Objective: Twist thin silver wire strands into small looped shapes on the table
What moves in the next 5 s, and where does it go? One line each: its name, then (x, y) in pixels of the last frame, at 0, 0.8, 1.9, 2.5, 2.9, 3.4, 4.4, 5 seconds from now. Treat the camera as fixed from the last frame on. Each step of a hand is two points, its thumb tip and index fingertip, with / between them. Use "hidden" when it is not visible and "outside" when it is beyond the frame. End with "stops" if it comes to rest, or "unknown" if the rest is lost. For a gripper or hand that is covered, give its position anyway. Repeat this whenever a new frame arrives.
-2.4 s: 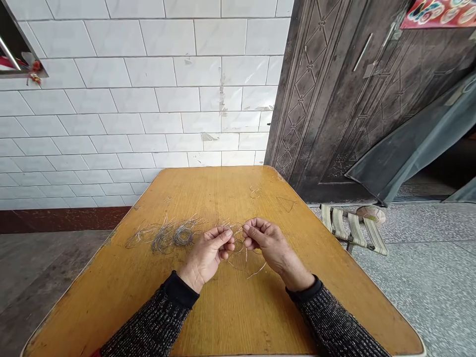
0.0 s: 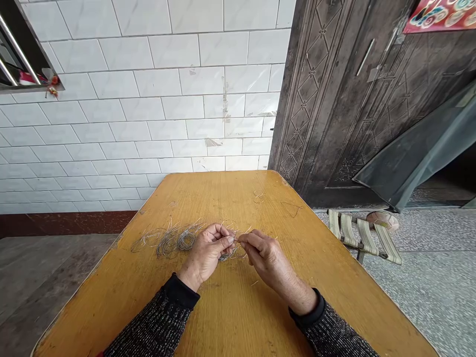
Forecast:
short thin silver wire strand: (236, 240) (242, 251) (234, 234) (226, 243) (228, 239) (234, 235) (236, 240) (241, 253)
left hand: (235, 239)/(227, 238) (244, 261)/(241, 255) (228, 234)/(216, 231) (226, 236)/(214, 235) (226, 233)/(214, 232) (230, 235)/(222, 228) (233, 239)/(227, 234) (242, 260)/(243, 252)
right hand: (243, 241)/(237, 249) (243, 242)/(234, 248) (245, 232)/(239, 240) (232, 252)/(228, 258) (233, 246)/(228, 254) (238, 237)/(234, 249) (237, 242)/(240, 250) (238, 239)/(236, 244)

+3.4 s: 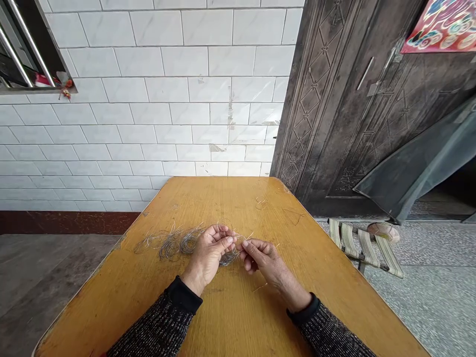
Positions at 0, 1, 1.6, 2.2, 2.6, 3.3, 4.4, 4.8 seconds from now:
short thin silver wire strand: (239, 240) (240, 245) (247, 258) (250, 260) (251, 258) (254, 249) (261, 226) (268, 208)
left hand: (235, 239)/(227, 232) (238, 243)/(231, 238) (246, 265)/(247, 257) (250, 268)/(247, 261) (252, 263)/(247, 259) (250, 259)/(248, 257) (236, 241)/(239, 235) (249, 270)/(269, 278)
right hand: (243, 241)/(238, 253) (241, 247)/(244, 255) (243, 244)/(240, 248) (246, 241)/(250, 254) (247, 239)/(253, 251) (253, 232)/(253, 240) (262, 220)/(265, 226) (270, 202)/(269, 205)

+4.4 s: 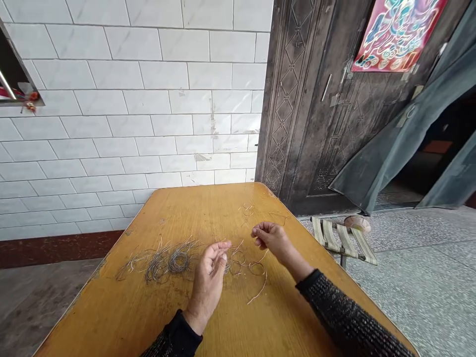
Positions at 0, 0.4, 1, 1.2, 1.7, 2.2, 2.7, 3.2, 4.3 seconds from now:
short thin silver wire strand: (250, 236) (256, 215) (253, 213) (253, 216) (253, 216) (253, 216) (253, 216) (253, 216) hidden
long curled silver wire strand: (257, 281) (257, 281) (257, 281) (257, 281) (257, 281) (258, 271) (245, 257) (242, 257) (236, 260)
left hand: (227, 255)/(230, 247) (241, 283)/(261, 289) (241, 283)/(261, 290) (237, 281)/(257, 284) (220, 256)/(228, 256) (225, 259)/(236, 263) (231, 261)/(239, 262) (239, 261)/(239, 263) (227, 255)/(232, 254)
right hand: (251, 229)/(254, 234) (257, 208)/(257, 212) (253, 207)/(253, 209) (256, 211)/(257, 216) (264, 251)/(263, 256) (264, 261)/(265, 265) (251, 249)/(254, 253) (241, 249)/(244, 248) (242, 254)/(238, 258)

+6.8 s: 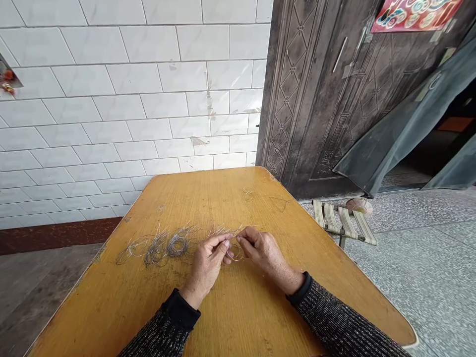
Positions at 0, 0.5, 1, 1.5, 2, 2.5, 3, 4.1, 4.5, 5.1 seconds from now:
long curled silver wire strand: (235, 246) (230, 246) (242, 245) (236, 259) (235, 255) (229, 249) (230, 248) (234, 250) (232, 254) (221, 251)
left hand: (231, 242)/(234, 236) (226, 239)/(229, 234) (225, 246)/(232, 237) (231, 244)/(231, 234) (227, 239)/(233, 243) (221, 238)/(223, 228) (223, 237)/(224, 238) (231, 245)/(233, 249) (232, 246)/(230, 247) (218, 236)/(210, 236)
right hand: (241, 238)/(241, 246) (231, 240)/(230, 245) (247, 228)/(247, 234) (231, 253)/(233, 258) (235, 249)/(233, 252) (239, 236)/(239, 246) (238, 234)/(233, 235) (227, 247)/(235, 263) (224, 249)/(231, 268) (223, 279)/(219, 280)

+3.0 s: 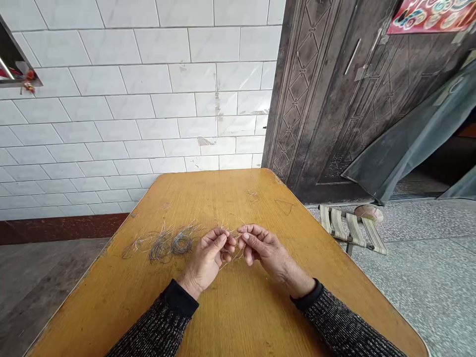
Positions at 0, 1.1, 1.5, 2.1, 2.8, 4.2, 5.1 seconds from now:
long curled silver wire strand: (234, 248) (238, 251) (236, 254) (225, 251) (236, 247) (233, 252) (241, 262)
left hand: (228, 236)/(228, 238) (236, 246)/(237, 249) (236, 246)/(234, 247) (223, 235)/(215, 235) (234, 246)/(228, 245) (232, 249)/(224, 244) (242, 267)/(238, 253)
right hand: (243, 234)/(238, 235) (232, 247)/(239, 263) (229, 249)/(234, 268) (226, 278)/(222, 279) (239, 239)/(241, 242) (233, 256)/(229, 256) (235, 247)/(243, 262)

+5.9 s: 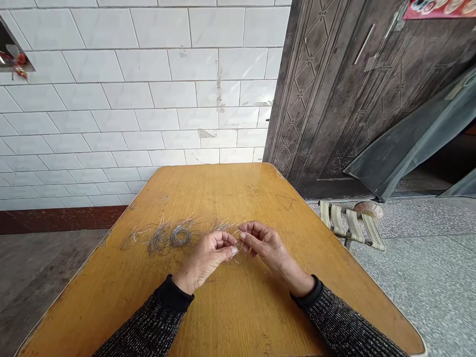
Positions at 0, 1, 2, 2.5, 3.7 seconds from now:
left hand: (240, 250)/(236, 248) (233, 243)/(232, 243) (234, 243)/(233, 247) (232, 238)/(230, 247) (243, 259)/(239, 264)
right hand: (239, 234)/(240, 232) (237, 239)/(242, 246) (234, 244)/(240, 250) (234, 247)/(236, 249) (242, 239)/(232, 235)

